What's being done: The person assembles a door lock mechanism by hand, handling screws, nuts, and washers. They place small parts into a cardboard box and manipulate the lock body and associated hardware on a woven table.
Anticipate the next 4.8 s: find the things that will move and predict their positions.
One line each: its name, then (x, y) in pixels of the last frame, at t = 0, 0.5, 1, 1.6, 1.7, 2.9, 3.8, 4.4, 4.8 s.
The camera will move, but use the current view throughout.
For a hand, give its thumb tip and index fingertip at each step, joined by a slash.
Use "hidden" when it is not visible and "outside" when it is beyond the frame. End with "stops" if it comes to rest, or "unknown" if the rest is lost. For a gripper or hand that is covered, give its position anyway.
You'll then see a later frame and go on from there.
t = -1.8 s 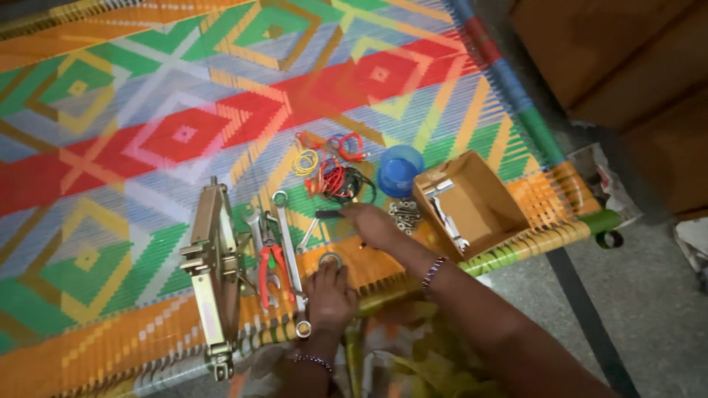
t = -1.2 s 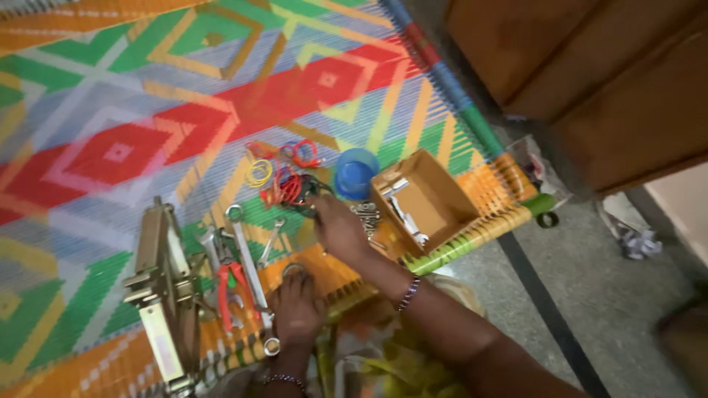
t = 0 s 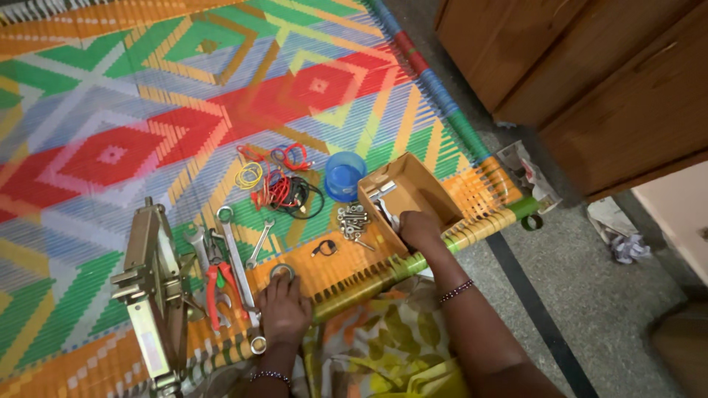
small silver wrench: (260, 243) (260, 243) (274, 245) (286, 253) (294, 239) (393, 218) stops
roll of tape: (282, 273) (282, 273) (282, 273) (282, 273) (282, 273) (282, 273) (350, 195) (409, 190) (406, 191)
left hand: (303, 298)/(295, 277) (311, 301)/(299, 279) (310, 303)/(300, 282) (309, 300)/(299, 277) (309, 299)/(299, 277) (308, 305)/(301, 280) (308, 301)/(302, 297) stops
right hand: (402, 226)/(404, 227) (307, 240)/(294, 227) (289, 260)/(284, 252) (308, 252)/(305, 247) (311, 241)/(311, 237) (398, 206)/(396, 205) (358, 221)/(348, 210) (415, 203)/(416, 200) (407, 232)/(404, 207)

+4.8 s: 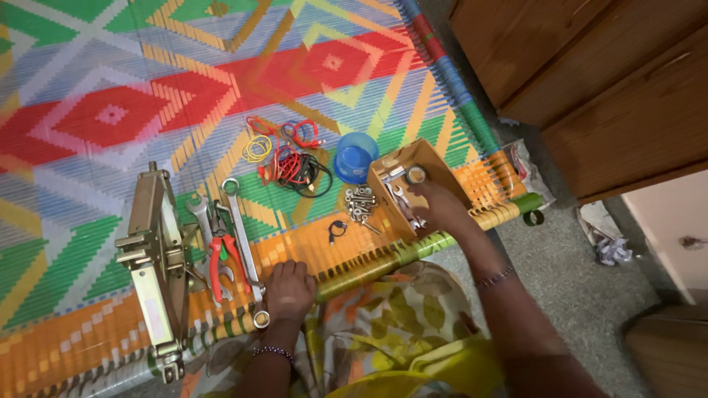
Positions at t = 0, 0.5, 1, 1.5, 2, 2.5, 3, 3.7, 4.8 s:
black cable: (310, 175) (310, 175) (310, 175) (310, 175) (310, 175) (310, 175) (307, 177) (276, 232) (302, 359)
thin red cable: (288, 167) (288, 167) (288, 167) (288, 167) (288, 167) (288, 167) (288, 167) (283, 258) (305, 355)
left hand: (308, 275)/(303, 272) (308, 273)/(302, 271) (310, 272)/(305, 269) (306, 274)/(301, 270) (309, 276)/(302, 271) (312, 276)/(306, 270) (314, 276)/(306, 270) (279, 283)/(278, 271) (271, 383)/(273, 376)
right hand: (414, 215)/(413, 190) (419, 236)/(404, 225) (452, 213)/(425, 195) (436, 202)/(424, 178) (369, 184)/(370, 158) (372, 177)/(377, 165) (323, 199)/(309, 194) (330, 214)/(327, 208) (418, 308)/(408, 303)

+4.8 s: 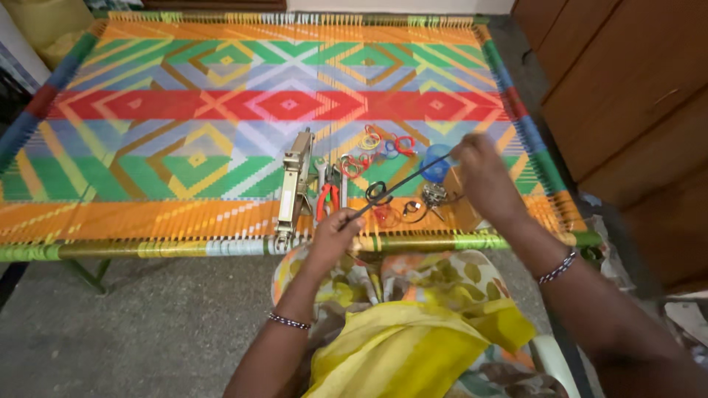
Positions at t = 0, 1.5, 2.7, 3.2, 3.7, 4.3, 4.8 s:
black cable: (389, 190) (377, 218) (398, 235) (392, 237) (393, 238) (324, 213) (341, 217)
left hand: (361, 221)/(360, 225) (348, 219)/(358, 219) (389, 244)/(390, 244) (386, 238)/(389, 252) (392, 251)/(391, 250) (303, 211)/(319, 211) (337, 222)/(343, 218)
right hand: (463, 166)/(458, 154) (400, 235)/(397, 222) (402, 239)/(400, 228) (404, 254)/(393, 220) (401, 241)/(397, 232) (405, 247)/(399, 235) (403, 224)/(406, 213)

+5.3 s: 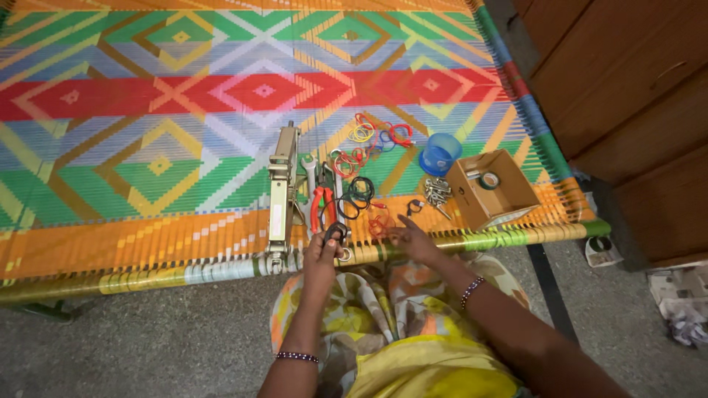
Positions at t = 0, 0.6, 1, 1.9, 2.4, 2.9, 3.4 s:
black cable: (335, 233) (334, 237) (355, 240) (322, 236) (345, 241) (354, 244) (345, 244)
thin red cable: (381, 224) (392, 232) (367, 257) (328, 245) (379, 273) (372, 263) (392, 238)
left hand: (332, 239)/(337, 236) (340, 245)/(336, 235) (348, 245)/(356, 243) (287, 240)/(322, 234) (339, 243)/(345, 245) (349, 245)/(356, 247) (338, 245)/(343, 244)
right hand: (394, 244)/(389, 231) (399, 214)/(393, 206) (385, 229)/(377, 204) (457, 218)/(451, 204) (450, 215)/(443, 210) (378, 255)/(375, 254) (443, 208)/(439, 213)

